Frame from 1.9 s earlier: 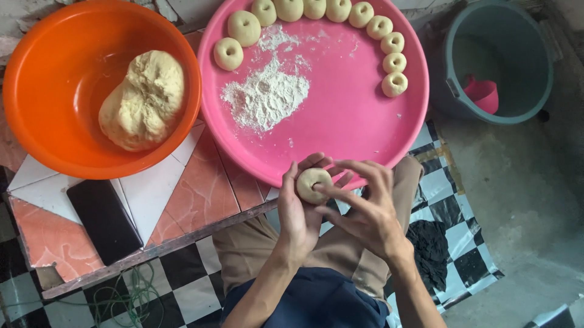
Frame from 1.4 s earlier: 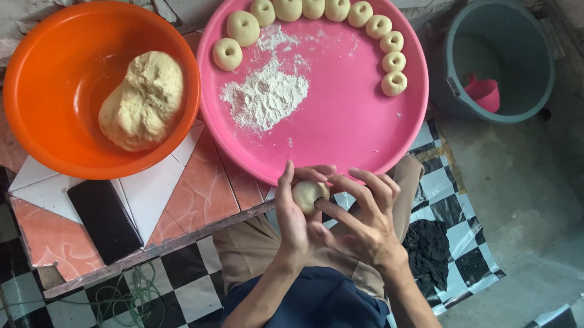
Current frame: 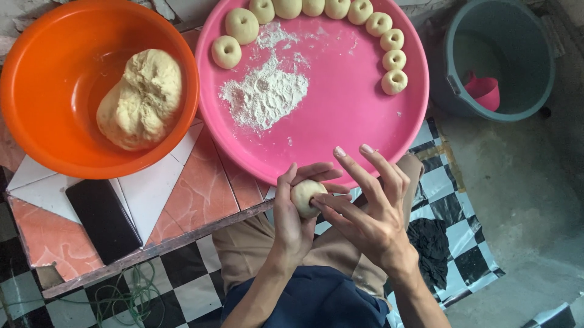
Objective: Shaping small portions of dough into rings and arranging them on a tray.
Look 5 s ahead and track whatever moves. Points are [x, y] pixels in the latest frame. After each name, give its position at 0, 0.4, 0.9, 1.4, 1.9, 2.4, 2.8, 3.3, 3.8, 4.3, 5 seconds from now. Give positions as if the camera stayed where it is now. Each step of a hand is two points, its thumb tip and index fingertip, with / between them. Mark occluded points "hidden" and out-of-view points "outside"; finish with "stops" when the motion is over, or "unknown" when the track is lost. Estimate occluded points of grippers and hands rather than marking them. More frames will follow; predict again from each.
small dough ring: [308, 198] [309, 201] [314, 215] [314, 215] [309, 204] [310, 203] [306, 196] [307, 196] [305, 204] [305, 195] [301, 205]
left hand: [292, 168]/[328, 164] [292, 169]/[333, 167] [299, 175]/[350, 174] [300, 177]/[349, 176] [292, 173]/[331, 165] [299, 177]/[328, 171] [293, 168]/[321, 166] [289, 170]/[323, 160] [287, 167]/[318, 180] [291, 161]/[324, 148] [262, 184]/[313, 184]
right hand: [317, 208]/[319, 198] [321, 210]/[324, 200] [326, 226]/[328, 206] [322, 232]/[321, 211] [334, 230]/[333, 214] [299, 243]/[312, 205] [297, 234]/[308, 198] [300, 221]/[310, 200] [294, 233]/[306, 202] [306, 228]/[317, 184] [293, 238]/[306, 206]

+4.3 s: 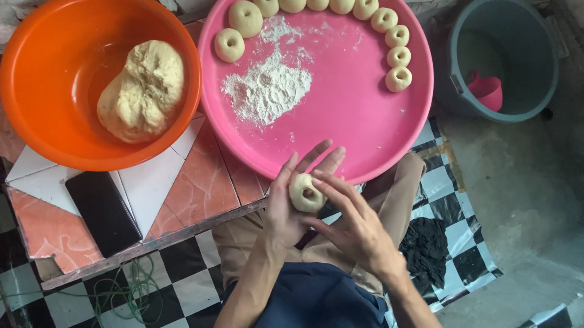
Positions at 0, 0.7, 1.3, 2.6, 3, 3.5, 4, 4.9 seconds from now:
small dough ring: [308, 192] [304, 202] [303, 200] [300, 197] [296, 199] [299, 190] [300, 194] [311, 193]
left hand: [294, 158]/[326, 145] [264, 181]/[315, 181] [284, 168]/[313, 181] [281, 170]/[310, 165] [282, 172]/[311, 177] [291, 161]/[316, 176] [293, 164]/[309, 186] [290, 161]/[324, 149]
right hand: [308, 225]/[320, 181] [295, 235]/[308, 203] [290, 237]/[307, 202] [322, 236]/[326, 204] [289, 241]/[298, 202] [288, 233]/[303, 203] [291, 221]/[302, 200] [314, 193]/[311, 182]

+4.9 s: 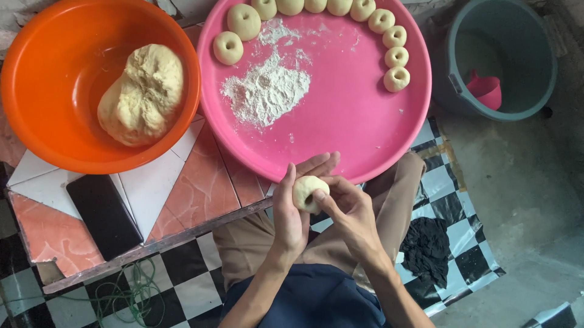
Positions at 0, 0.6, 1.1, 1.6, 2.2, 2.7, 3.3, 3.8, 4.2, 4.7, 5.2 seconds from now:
small dough ring: [310, 194] [307, 202] [301, 195] [301, 207] [309, 202] [309, 201] [318, 210] [309, 214] [308, 215] [308, 214] [303, 209]
left hand: [289, 162]/[323, 150] [294, 155]/[325, 156] [275, 178]/[298, 178] [266, 198]/[300, 188] [282, 178]/[328, 175] [286, 173]/[326, 173] [302, 190]/[312, 154] [295, 179]/[311, 160] [293, 184]/[309, 164] [295, 183]/[318, 171] [290, 162]/[328, 172]
right hand: [313, 194]/[310, 183] [308, 195]/[308, 183] [323, 226]/[326, 214] [316, 232]/[321, 217] [335, 226]/[318, 211] [330, 230]/[317, 211] [317, 233]/[328, 194] [325, 241]/[323, 222] [334, 228]/[334, 215] [306, 257]/[313, 218] [321, 232]/[311, 206]

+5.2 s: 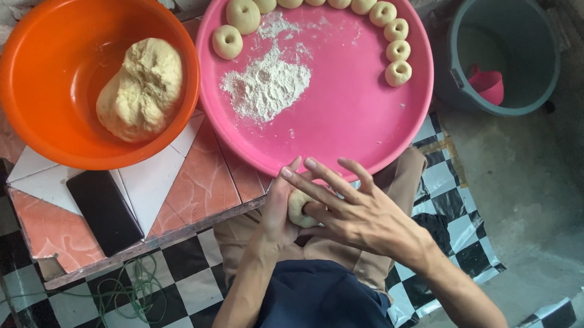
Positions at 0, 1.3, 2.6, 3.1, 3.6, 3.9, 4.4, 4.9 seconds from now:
small dough ring: [304, 208] [307, 200] [301, 199] [304, 202] [305, 187] [325, 181] [307, 197] [319, 210]
left hand: [291, 159]/[329, 170] [292, 173]/[315, 185] [289, 164]/[320, 184] [282, 173]/[309, 194] [281, 170]/[304, 164] [302, 178]/[316, 159] [294, 171]/[316, 150] [296, 175]/[325, 168]
right hand: [322, 230]/[312, 204] [304, 236]/[313, 203] [307, 231]/[306, 205] [309, 225]/[308, 200] [312, 203]/[313, 175] [346, 181]/[335, 163] [374, 186]/[333, 167] [370, 192]/[296, 157]

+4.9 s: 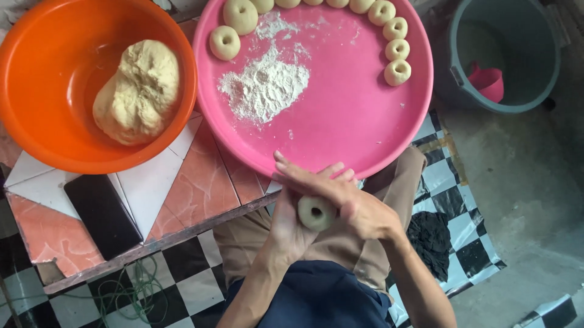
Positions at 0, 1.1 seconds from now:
small dough ring: [317, 211] [302, 207]
left hand: [294, 176]/[323, 168] [287, 173]/[312, 184]
right hand: [367, 196]/[293, 159] [299, 234]/[304, 209]

